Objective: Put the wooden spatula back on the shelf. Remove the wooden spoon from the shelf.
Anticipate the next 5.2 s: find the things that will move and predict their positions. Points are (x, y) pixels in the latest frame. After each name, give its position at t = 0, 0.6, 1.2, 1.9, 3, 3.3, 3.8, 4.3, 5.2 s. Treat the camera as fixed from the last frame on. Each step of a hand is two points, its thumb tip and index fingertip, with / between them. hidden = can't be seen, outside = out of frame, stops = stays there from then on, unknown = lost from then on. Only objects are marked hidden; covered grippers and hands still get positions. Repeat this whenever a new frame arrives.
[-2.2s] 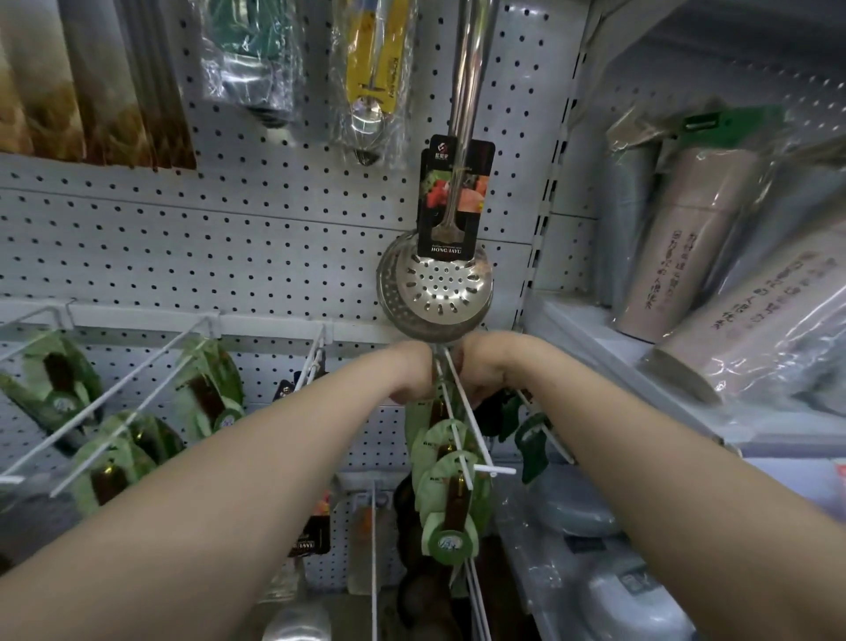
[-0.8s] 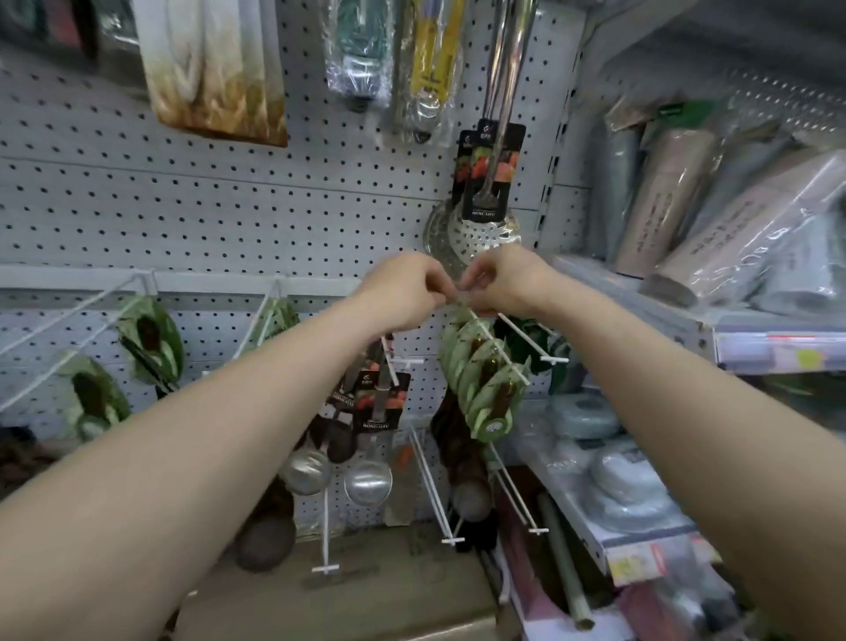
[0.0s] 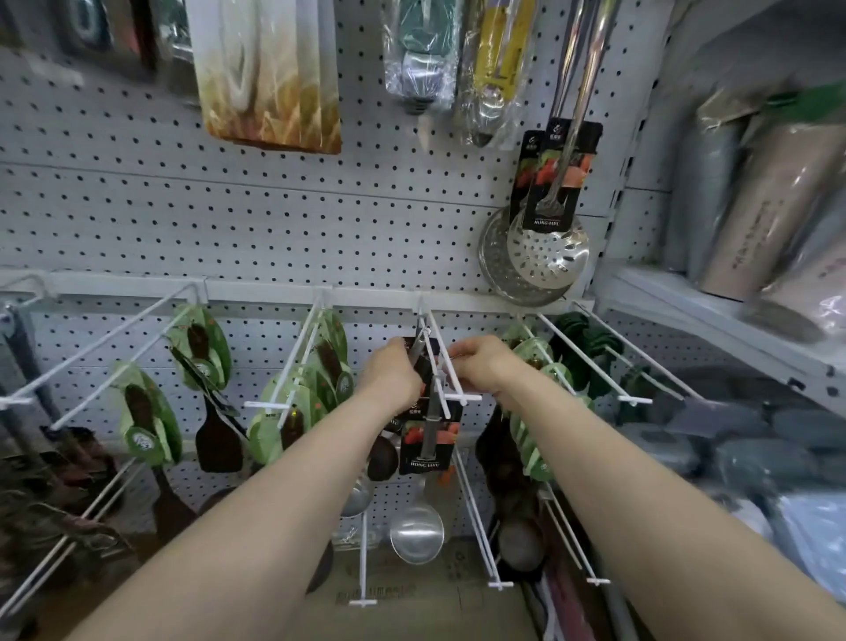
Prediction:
steel ladle with black label: (427, 456) (434, 461) (435, 482) (416, 434) (419, 469) (429, 498) (422, 470) (428, 485) (436, 466)
steel ladle with black label: (394, 410) (394, 400) (410, 439) (423, 398) (420, 429) stops
dark wooden spoon with green card: (291, 456) (291, 456) (291, 456) (291, 456) (291, 456) (291, 456) (291, 456) (296, 479) (305, 509)
left hand: (405, 371)/(405, 350) (396, 410)/(386, 382) (405, 425)/(411, 411) (419, 346)/(422, 335) (433, 395)/(440, 386) (436, 409)/(441, 394) (406, 445)/(397, 408) (292, 511)/(299, 502) (246, 481)/(263, 453)
right hand: (442, 371)/(444, 362) (448, 461)/(428, 442) (433, 478)/(422, 460) (436, 348)/(435, 335) (447, 387)/(448, 395) (450, 403)/(450, 402) (444, 453)/(464, 447) (398, 548)/(411, 552) (272, 526)/(283, 505)

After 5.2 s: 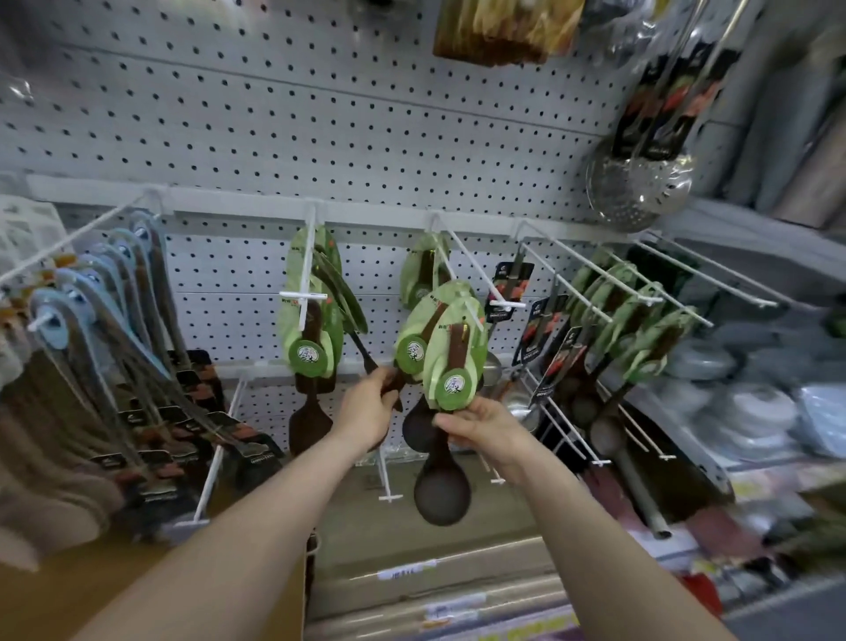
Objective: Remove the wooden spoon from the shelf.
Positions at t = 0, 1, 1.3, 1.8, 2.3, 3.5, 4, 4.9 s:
dark wooden spoon with green card: (449, 410) (456, 401) (447, 391) (445, 385) (442, 385) (434, 398) (443, 387) (472, 371)
left hand: (390, 390)/(395, 367) (437, 399)/(440, 392) (413, 410)/(422, 394) (443, 416)/(428, 372) (471, 417)/(447, 396) (446, 423)/(437, 398) (436, 426)/(425, 383) (425, 256)/(433, 235)
right hand: (433, 423)/(437, 406) (444, 424)/(445, 410) (453, 432)/(451, 417) (485, 352)/(475, 336) (455, 354)/(447, 343) (441, 359)/(437, 359) (458, 333)/(447, 332) (453, 264)/(434, 240)

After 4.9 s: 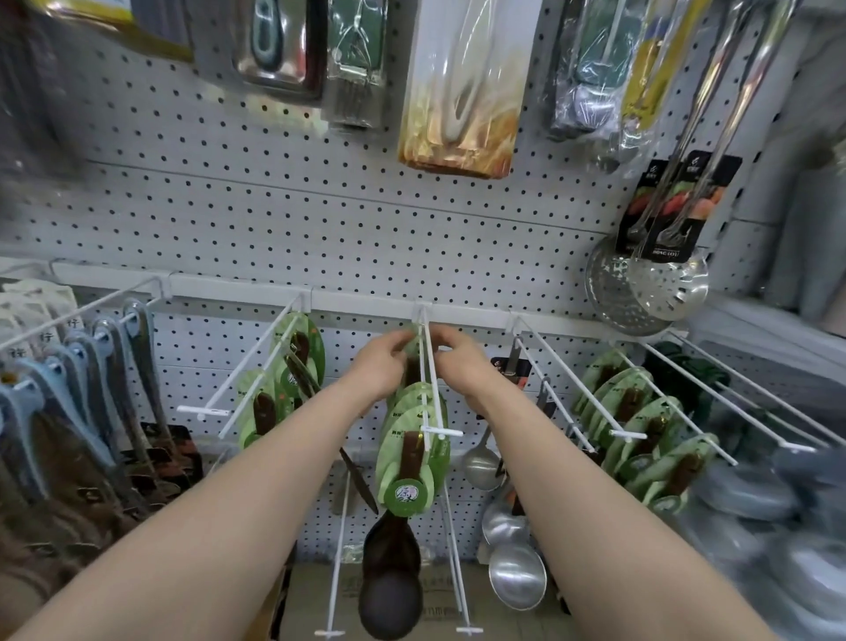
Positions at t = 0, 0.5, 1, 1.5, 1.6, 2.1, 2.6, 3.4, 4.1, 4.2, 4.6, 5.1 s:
dark wooden spatula with green card: (264, 443) (264, 443) (264, 443) (264, 443) (264, 443) (264, 443) (264, 443) (257, 465) (278, 461) (276, 463) (261, 475) (254, 484)
dark wooden spatula with green card: (324, 416) (324, 416) (324, 416) (324, 416) (324, 416) (324, 416) (324, 416) (324, 416) (324, 437) (329, 437) (327, 446) (311, 470)
left hand: (400, 351)/(414, 328) (402, 369)/(416, 351) (405, 384)/(414, 378) (407, 373)/(412, 364) (407, 376)/(408, 371) (415, 418)/(422, 415) (384, 442)/(392, 416) (239, 502)/(225, 440) (272, 479)/(267, 441) (272, 480)/(270, 447) (258, 493)/(264, 477) (254, 504)/(266, 488)
right hand: (432, 360)/(416, 333) (433, 363)/(430, 351) (428, 375)/(426, 377) (428, 362)/(429, 366) (434, 364)/(433, 368) (430, 416)/(423, 408) (448, 430)/(448, 404) (320, 499)/(330, 474) (342, 460)/(337, 442) (341, 456)/(340, 445) (319, 470)/(324, 467) (293, 485)/(294, 492)

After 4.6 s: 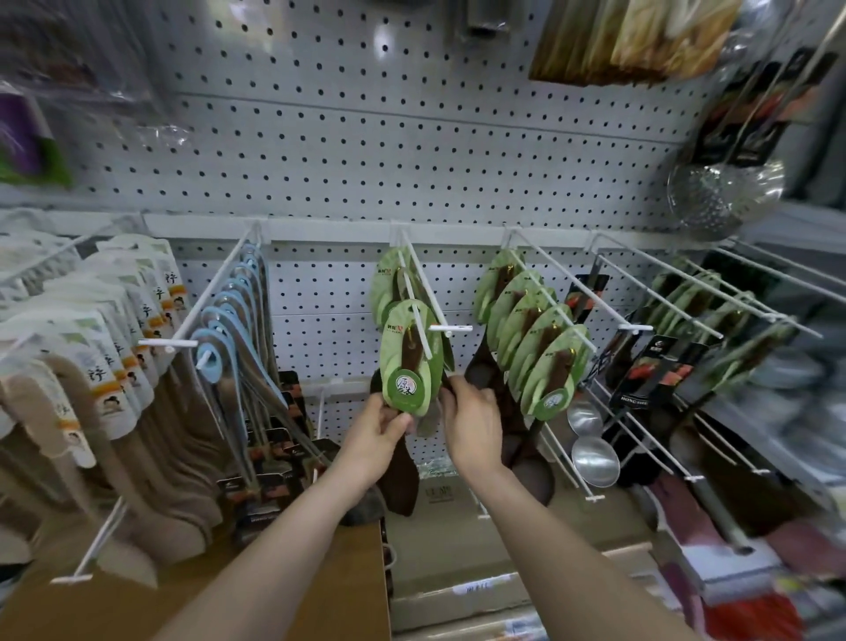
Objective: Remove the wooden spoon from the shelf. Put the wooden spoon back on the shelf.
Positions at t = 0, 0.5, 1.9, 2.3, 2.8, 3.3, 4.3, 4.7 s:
dark wooden spatula with green card: (443, 370) (437, 392) (406, 358) (398, 361) stops
steel spatula with blue handle tip: (278, 430) (278, 430) (278, 430) (278, 430) (278, 430) (278, 430) (317, 457) (302, 493)
steel spatula with blue handle tip: (241, 443) (241, 443) (241, 443) (241, 443) (241, 443) (241, 443) (229, 458) (203, 487)
left hand: (408, 414)/(407, 400) (411, 422)/(416, 408) (391, 285)/(402, 274) (411, 317)/(421, 306) (397, 352)/(402, 319) (252, 478)/(267, 469) (235, 440)/(249, 432) (212, 457)/(231, 450)
right hand: (448, 389)/(447, 388) (437, 403)/(435, 410) (420, 279)/(415, 275) (425, 315)/(420, 321) (439, 333)/(444, 324) (355, 449)/(348, 443) (299, 444)/(299, 443) (275, 467)/(286, 479)

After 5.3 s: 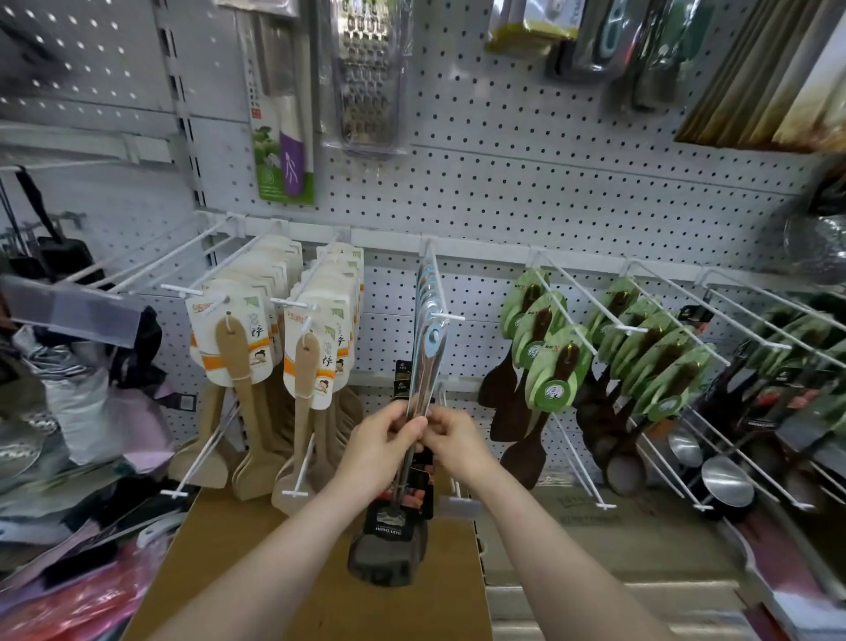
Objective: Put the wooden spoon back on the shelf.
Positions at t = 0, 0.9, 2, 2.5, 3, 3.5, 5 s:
steel spatula with blue handle tip: (410, 449) (422, 421) stops
steel spatula with blue handle tip: (403, 443) (420, 407) stops
left hand: (423, 419)/(431, 414) (424, 253)/(424, 245) (420, 269)/(429, 267) (429, 272)/(429, 266) (419, 281)/(428, 276) (424, 282)/(427, 277) (426, 299)/(428, 300)
right hand: (417, 428)/(405, 427) (474, 270)/(462, 264) (442, 287)/(437, 276) (431, 286)/(434, 281) (436, 279)/(432, 284) (434, 283)/(435, 280) (443, 297)/(441, 305)

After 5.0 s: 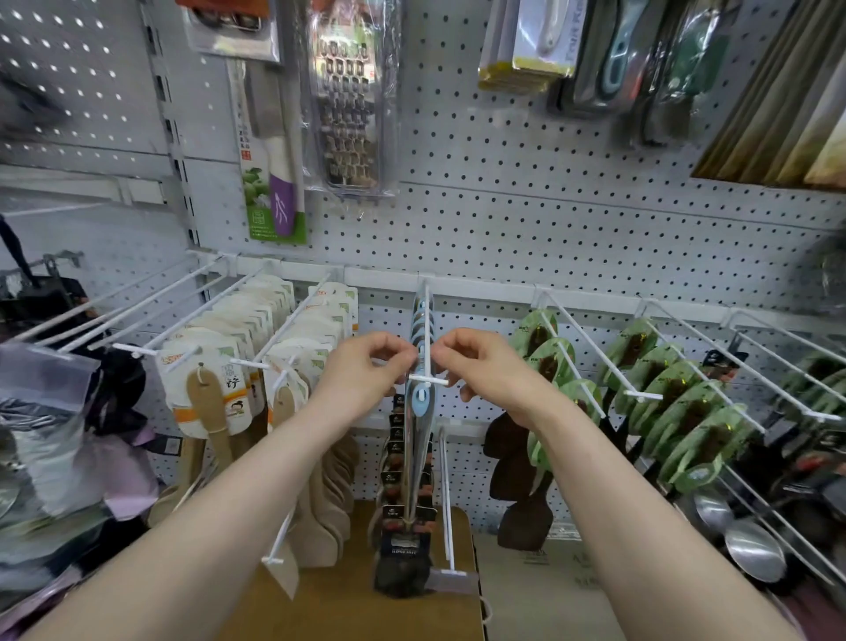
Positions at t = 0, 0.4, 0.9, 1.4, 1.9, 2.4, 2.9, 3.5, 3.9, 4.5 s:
light wooden spatula with white card: (282, 489) (282, 489) (282, 489) (282, 489) (282, 489) (282, 489) (287, 485) (284, 532) (304, 486) (309, 473)
left hand: (414, 350)/(416, 352) (419, 369)/(419, 351) (414, 386)/(419, 372) (403, 406)/(408, 379) (309, 516)/(322, 506) (236, 511)/(246, 484) (272, 493)/(281, 485) (282, 533)/(280, 533) (260, 497)/(266, 470) (283, 468)/(292, 441)
right hand: (432, 349)/(431, 357) (430, 365)/(426, 356) (426, 385)/(423, 377) (435, 382)/(433, 378) (414, 488)/(406, 500) (306, 516)/(300, 501) (299, 480)/(310, 458) (287, 518)/(278, 509) (302, 484)/(302, 482) (280, 499)/(306, 462)

